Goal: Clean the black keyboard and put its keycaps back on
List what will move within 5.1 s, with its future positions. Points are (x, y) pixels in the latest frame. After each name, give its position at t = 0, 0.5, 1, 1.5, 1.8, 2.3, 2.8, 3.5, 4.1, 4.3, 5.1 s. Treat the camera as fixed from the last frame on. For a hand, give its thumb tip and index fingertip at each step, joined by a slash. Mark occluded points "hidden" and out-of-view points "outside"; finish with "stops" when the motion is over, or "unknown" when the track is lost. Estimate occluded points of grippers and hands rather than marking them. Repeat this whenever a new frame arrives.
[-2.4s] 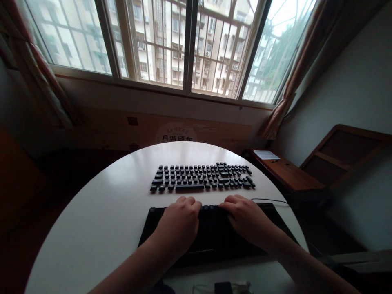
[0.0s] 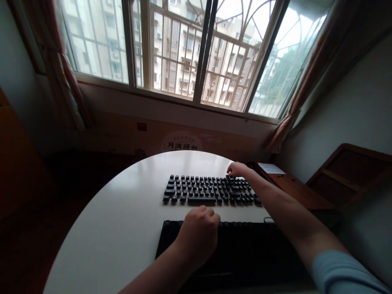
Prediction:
black keycap: (228, 176) (226, 174) (231, 175) (261, 223) (258, 222) (257, 224) (257, 223) hidden hidden hidden hidden
black keycap: (233, 176) (233, 176) (233, 176) (233, 176) (233, 176) (233, 176) (233, 176) (233, 176) (232, 176) (231, 172) (267, 222)
left hand: (210, 226)/(213, 231) (210, 227)/(214, 232) (210, 222)/(212, 228) (219, 232)/(229, 221) (220, 233)/(229, 219) (222, 234)/(230, 221) (221, 234)/(229, 222) (221, 235)/(229, 222) (221, 237)/(229, 223) (221, 236)/(229, 222) (221, 233)/(228, 221)
right hand: (228, 175)/(228, 172) (225, 174)/(226, 171) (233, 177)/(230, 176) (264, 225)/(259, 222) (261, 225)/(256, 222) (262, 225)/(257, 223) (263, 223)/(256, 218) (242, 174)/(239, 174) (232, 177)/(232, 175) (229, 174)/(229, 174) (268, 222)/(262, 221)

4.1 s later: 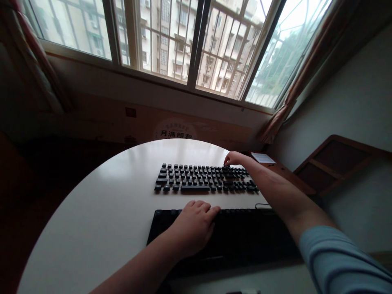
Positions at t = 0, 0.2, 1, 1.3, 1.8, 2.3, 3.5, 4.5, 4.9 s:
black keycap: (225, 166) (225, 162) (260, 211) (257, 210) (263, 209) (263, 209) hidden hidden hidden
black keycap: (228, 167) (228, 167) (228, 167) (228, 167) (228, 167) (228, 167) hidden (266, 207) (259, 208)
right hand: (226, 166)/(225, 164) (223, 163)/(222, 163) (259, 209)/(254, 208) (256, 210)/(251, 209) (273, 205)/(265, 198) (263, 218)/(256, 208) unknown

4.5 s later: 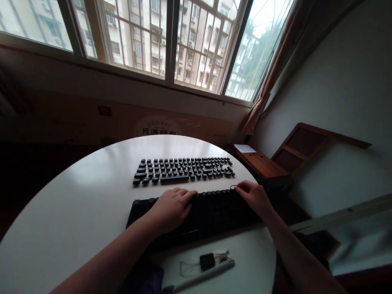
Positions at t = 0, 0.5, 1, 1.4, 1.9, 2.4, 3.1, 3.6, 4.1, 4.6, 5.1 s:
black keycap: (143, 161) (143, 161) (143, 161) (143, 161) (143, 161) (143, 161) (143, 161) (139, 163) (125, 205) (136, 215) (137, 215)
left hand: (190, 206)/(197, 195) (190, 207)/(197, 195) (190, 206)/(197, 194) (190, 206)/(197, 194) (189, 207)/(197, 194) (156, 161)/(158, 158) (146, 161)/(144, 161) (143, 162)/(141, 163) (125, 203)/(128, 204) (131, 220)/(136, 219) (133, 217)/(138, 214)
right hand: (236, 187)/(236, 190) (232, 187)/(232, 189) (233, 190)/(232, 191) (239, 195)/(238, 183) (236, 199)/(232, 189) (234, 203)/(231, 191) (236, 204)/(234, 188) (246, 200)/(240, 189) (251, 199)/(242, 193) (247, 204)/(242, 197) (247, 205)/(241, 200)

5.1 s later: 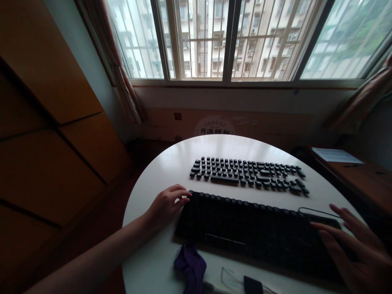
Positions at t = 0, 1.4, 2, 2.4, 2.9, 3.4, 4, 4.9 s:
black keycap: (203, 158) (203, 158) (203, 158) (201, 158) (193, 185) (194, 199) (193, 198) hidden
left hand: (188, 198)/(191, 197) (179, 203)/(189, 202) (178, 205)/(189, 202) (175, 198)/(184, 196) (174, 189)/(178, 192) (196, 183)/(194, 188) (200, 185)/(193, 191) (196, 189)/(192, 193)
right hand: (324, 239)/(314, 226) (284, 215)/(275, 206) (207, 155)/(204, 155) (202, 158)/(200, 157) (196, 185)/(193, 183) (197, 203)/(193, 202) (196, 201)/(193, 204) (193, 204)/(194, 207)

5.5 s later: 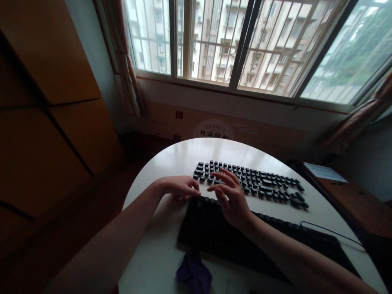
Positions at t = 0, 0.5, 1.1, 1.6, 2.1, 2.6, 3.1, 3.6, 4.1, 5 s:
black keycap: (211, 163) (211, 163) (211, 163) (212, 172) (205, 206) (205, 205) hidden hidden hidden hidden
black keycap: (216, 163) (216, 163) (216, 163) (216, 163) (216, 163) (216, 163) (216, 163) (216, 163) (216, 163) (212, 199)
left hand: (202, 198)/(197, 198) (201, 207)/(195, 199) (199, 208)/(195, 200) (203, 202)/(196, 200) (205, 201)/(197, 200) (204, 202)/(197, 200) (208, 203)/(201, 200) (208, 206)/(200, 198) (206, 205)/(201, 196) (208, 201)/(202, 199)
right hand: (214, 191)/(207, 193) (218, 166)/(213, 165) (213, 162)/(211, 161) (215, 172)/(213, 172) (207, 211)/(204, 211) (206, 211)/(204, 212) (213, 205)/(212, 207) (229, 167)/(225, 165) (219, 161)/(217, 160) (216, 199)/(214, 200)

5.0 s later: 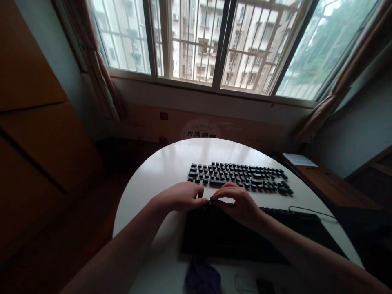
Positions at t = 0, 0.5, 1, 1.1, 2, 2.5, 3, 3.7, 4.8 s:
black keycap: (212, 200) (212, 209) hidden hidden hidden hidden hidden hidden hidden
black keycap: (213, 163) (213, 163) (213, 163) (213, 163) (213, 163) (212, 163) (222, 171) (219, 209) hidden
left hand: (208, 202)/(200, 202) (208, 191)/(199, 200) (209, 194)/(199, 200) (209, 197)/(199, 201) (210, 210)/(212, 199) (209, 211)/(211, 202) (208, 206)/(210, 201) (210, 201)/(212, 202) (218, 207)/(213, 202)
right hand: (215, 200)/(213, 201) (214, 212)/(211, 215) (215, 215)/(213, 216) (216, 215)/(213, 217) (219, 161)/(215, 157) (214, 163)/(211, 162) (224, 172)/(221, 172) (222, 213)/(218, 215) (233, 231)/(217, 214)

